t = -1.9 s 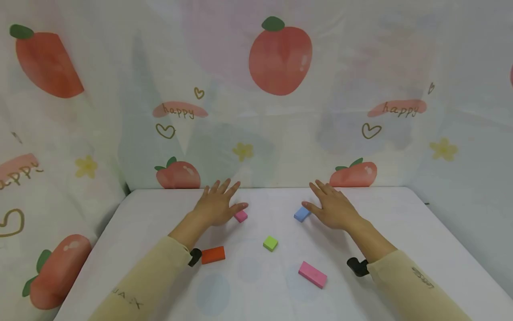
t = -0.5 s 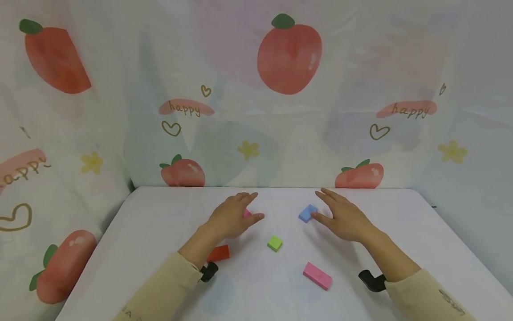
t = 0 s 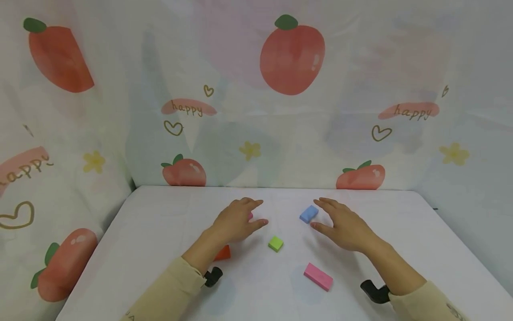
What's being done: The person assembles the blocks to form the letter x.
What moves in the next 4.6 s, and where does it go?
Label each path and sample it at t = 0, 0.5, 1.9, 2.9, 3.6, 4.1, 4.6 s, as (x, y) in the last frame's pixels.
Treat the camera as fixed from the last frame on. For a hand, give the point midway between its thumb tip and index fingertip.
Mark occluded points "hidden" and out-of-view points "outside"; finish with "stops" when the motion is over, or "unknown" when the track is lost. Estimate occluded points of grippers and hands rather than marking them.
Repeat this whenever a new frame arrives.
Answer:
left hand: (274, 211) (274, 218) (284, 236) stops
right hand: (322, 213) (321, 222) (318, 259) (319, 273) (319, 272) (318, 271) (316, 269)

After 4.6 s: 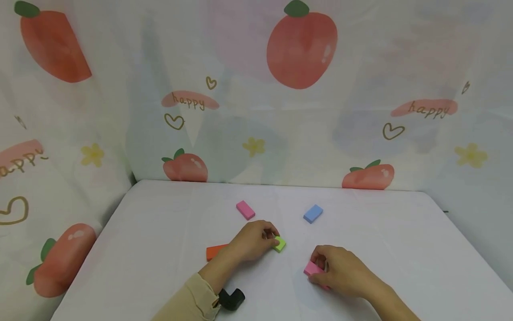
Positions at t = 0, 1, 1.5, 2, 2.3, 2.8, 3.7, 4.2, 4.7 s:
long pink block: (316, 272) (314, 270) (313, 269) (312, 266) (312, 267) (312, 266) (310, 265) stops
right hand: (319, 272) (317, 270) (316, 268) (315, 266) (314, 266) (314, 266) (312, 265) stops

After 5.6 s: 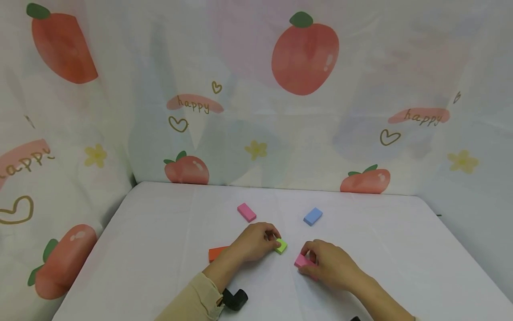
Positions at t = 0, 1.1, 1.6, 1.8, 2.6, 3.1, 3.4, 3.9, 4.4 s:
long pink block: (305, 264) (299, 260) (297, 259) (296, 259) (295, 257) stops
right hand: (309, 264) (302, 260) (301, 259) (300, 259) (298, 257) stops

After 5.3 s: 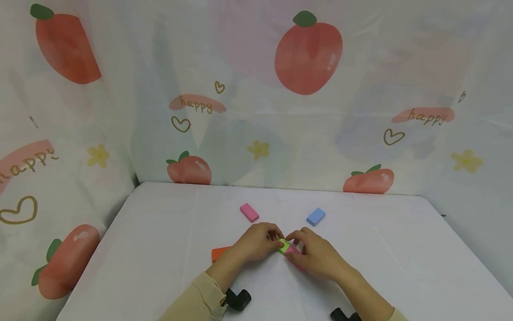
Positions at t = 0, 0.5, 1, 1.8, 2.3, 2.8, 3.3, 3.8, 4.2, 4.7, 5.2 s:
left hand: (292, 242) (291, 242) (291, 241) (291, 242) (292, 242) (291, 242) (290, 243) (281, 241) (278, 242) (272, 243) (263, 239)

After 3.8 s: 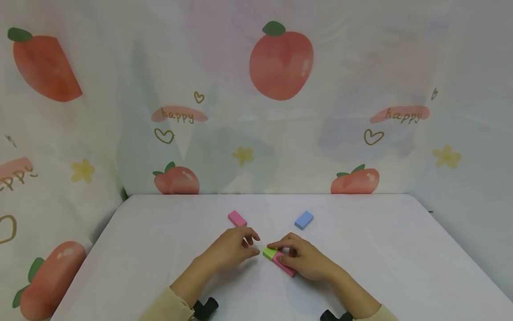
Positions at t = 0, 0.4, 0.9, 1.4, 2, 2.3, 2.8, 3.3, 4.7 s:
left hand: (268, 247) (264, 248) (258, 249) (249, 245) (237, 239) (236, 243) (234, 253) (231, 260) (229, 261)

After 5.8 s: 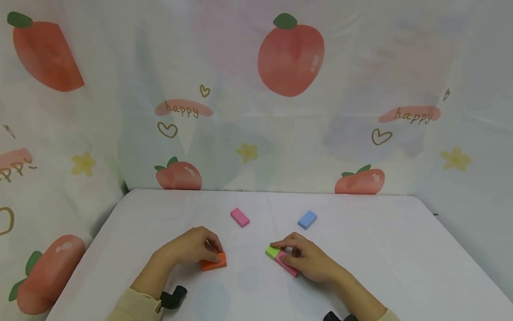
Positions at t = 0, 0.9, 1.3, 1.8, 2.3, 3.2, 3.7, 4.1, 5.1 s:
orange block: (215, 262) (217, 263) (220, 263) (224, 262) (228, 264) (230, 263) (231, 264) (232, 263) (235, 263)
left hand: (230, 257) (232, 257) (236, 257) (239, 257) (242, 258) (245, 258) (247, 258) (248, 262) (251, 261)

